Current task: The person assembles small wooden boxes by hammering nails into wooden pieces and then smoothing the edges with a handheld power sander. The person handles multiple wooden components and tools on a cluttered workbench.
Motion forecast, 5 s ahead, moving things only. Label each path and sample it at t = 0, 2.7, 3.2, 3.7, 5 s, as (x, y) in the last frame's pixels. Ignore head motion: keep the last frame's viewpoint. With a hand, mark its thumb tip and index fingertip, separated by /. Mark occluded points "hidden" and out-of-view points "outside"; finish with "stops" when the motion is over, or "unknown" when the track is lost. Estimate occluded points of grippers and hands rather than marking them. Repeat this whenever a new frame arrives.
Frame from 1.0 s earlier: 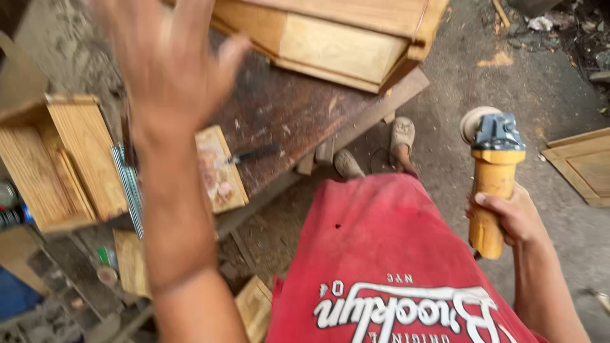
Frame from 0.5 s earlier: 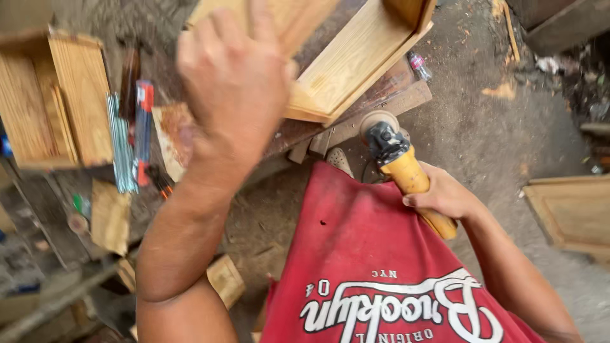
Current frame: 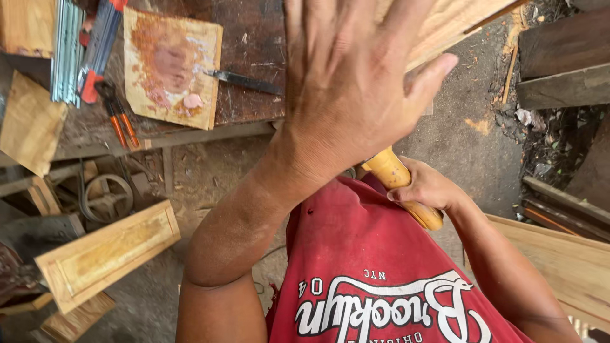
yellow angle grinder sander: (389, 171) (426, 143) (388, 150) (463, 166) (449, 162)
long wooden drawer box: (429, 24) hidden (447, 33) (420, 33) outside
right hand: (391, 197)/(380, 168) (416, 165)/(417, 151) (383, 175)/(380, 158) (454, 191)/(453, 174) (438, 189)/(433, 163)

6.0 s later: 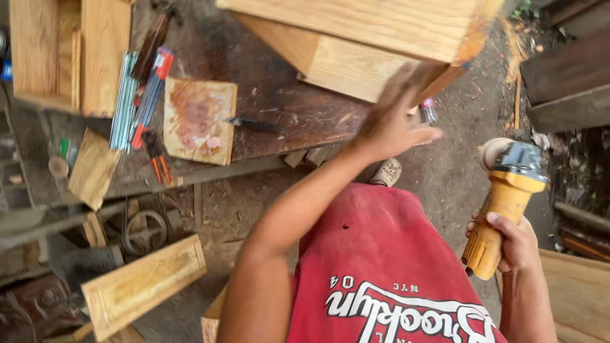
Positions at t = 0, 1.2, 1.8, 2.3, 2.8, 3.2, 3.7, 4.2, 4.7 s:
yellow angle grinder sander: (506, 200) (384, 159) (291, 120) (365, 106) (392, 105) (399, 88) (391, 90) (400, 115) (386, 96)
long wooden drawer box: (362, 38) (328, 32) (328, 35) (329, 39) (364, 37) (358, 39) (362, 38) (362, 38) (364, 29)
left hand: (440, 135)/(423, 66) (312, 2)/outside unknown
right hand: (492, 214)/(487, 206) (377, 182)/(380, 168) (284, 138)/(292, 125) (347, 120)/(352, 119) (374, 122)/(376, 120) (381, 98)/(384, 94) (379, 91)/(385, 85) (383, 125)/(387, 120) (373, 112)/(376, 110)

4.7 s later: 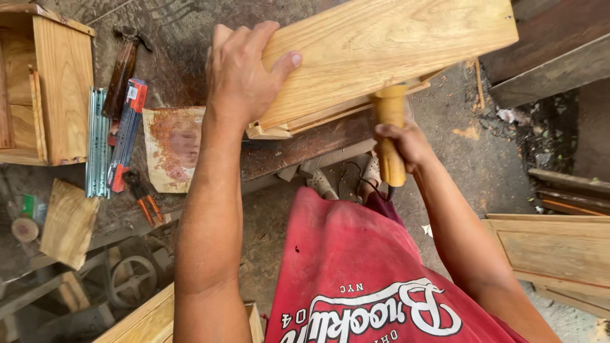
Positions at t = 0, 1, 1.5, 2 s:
yellow angle grinder sander: (389, 114) (342, 144) (340, 129) (321, 133)
long wooden drawer box: (376, 59) (358, 59) (355, 57) (352, 56)
left hand: (299, 58)/(275, 26) (289, 61)/(262, 29) unknown
right hand: (379, 131)/(380, 128) (337, 160)/(340, 149) (331, 139)/(334, 130) (312, 132)/(318, 129)

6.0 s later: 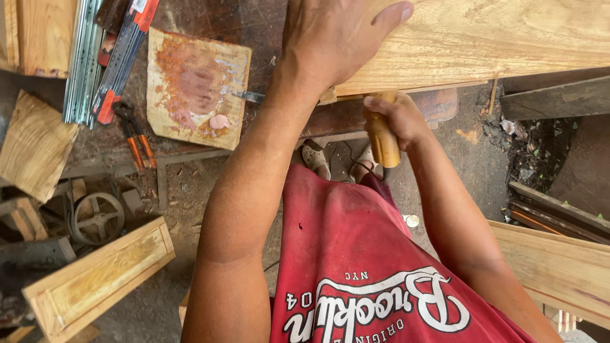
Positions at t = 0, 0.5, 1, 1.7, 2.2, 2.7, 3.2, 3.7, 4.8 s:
yellow angle grinder sander: (380, 114) (358, 120) (450, 125) (477, 150) (465, 169) (444, 221) (459, 227) (563, 239) (498, 220)
long wooden drawer box: (472, 40) (473, 54) (475, 70) stops
right hand: (367, 99)/(368, 101) (348, 136)/(352, 126) (440, 134)/(437, 130) (465, 163)/(459, 155) (454, 186)/(450, 172) (430, 235)/(435, 222) (448, 242)/(446, 225) (538, 244)/(536, 219) (482, 231)/(472, 217)

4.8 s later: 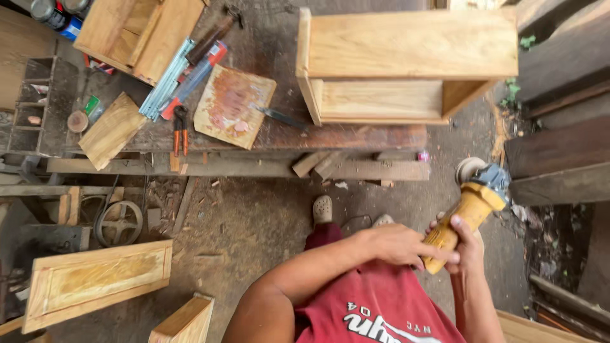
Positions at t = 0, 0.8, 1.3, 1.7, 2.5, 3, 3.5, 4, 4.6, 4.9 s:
yellow angle grinder sander: (469, 212) (457, 221) (440, 186) (377, 135) (363, 159) (355, 119) (367, 161) (384, 152) (381, 152) (452, 148)
long wooden drawer box: (402, 65) (432, 68) (419, 62) (417, 76) (413, 70) (416, 73) (409, 69) (408, 74) (407, 77) (408, 79)
left hand: (421, 274)/(456, 260) outside/(348, 16) (310, 30)/(327, 19) (313, 85)/(309, 61) (311, 69)/(310, 49) (314, 74)/(313, 52) (310, 62)/(310, 43) (310, 63)/(310, 44) (336, 54)/(317, 44) (341, 58)/(323, 47)
right hand: (456, 220)/(449, 214) (439, 232)/(444, 219) (418, 218)/(419, 194) (365, 170)/(367, 151) (352, 188)/(357, 169) (343, 153)/(350, 132) (355, 193)/(359, 171) (369, 180)/(374, 167) (372, 185)/(375, 162) (435, 172)/(438, 156)

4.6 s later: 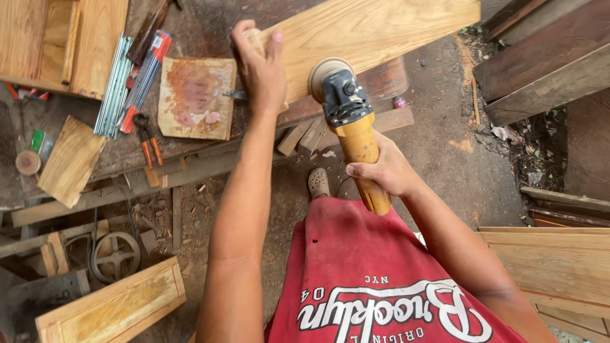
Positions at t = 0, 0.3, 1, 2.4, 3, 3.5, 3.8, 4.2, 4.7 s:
yellow angle grinder sander: (353, 133) (427, 111) (445, 103) (419, 104) (338, 116) (402, 84) (412, 84) (479, 68) (339, 86)
long wooden drawer box: (362, 40) (369, 40) (370, 31) (380, 21) (374, 14) (374, 17) (373, 29) (371, 29) (376, 18)
left hand: (277, 32)/(253, 24) (284, 36)/(259, 26) (286, 42)/(263, 34) (251, 41)/(255, 25) (256, 25)/(263, 11) (253, 36)/(258, 24) (255, 47)/(259, 34) (257, 47)/(262, 35) (259, 38)/(261, 21)
right hand: (351, 171)/(349, 144) (415, 142)/(413, 123) (437, 137)/(432, 106) (411, 141)/(407, 118) (335, 154)/(333, 129) (395, 121)/(394, 100) (407, 123)/(404, 99) (467, 102)/(455, 88) (341, 128)/(338, 102)

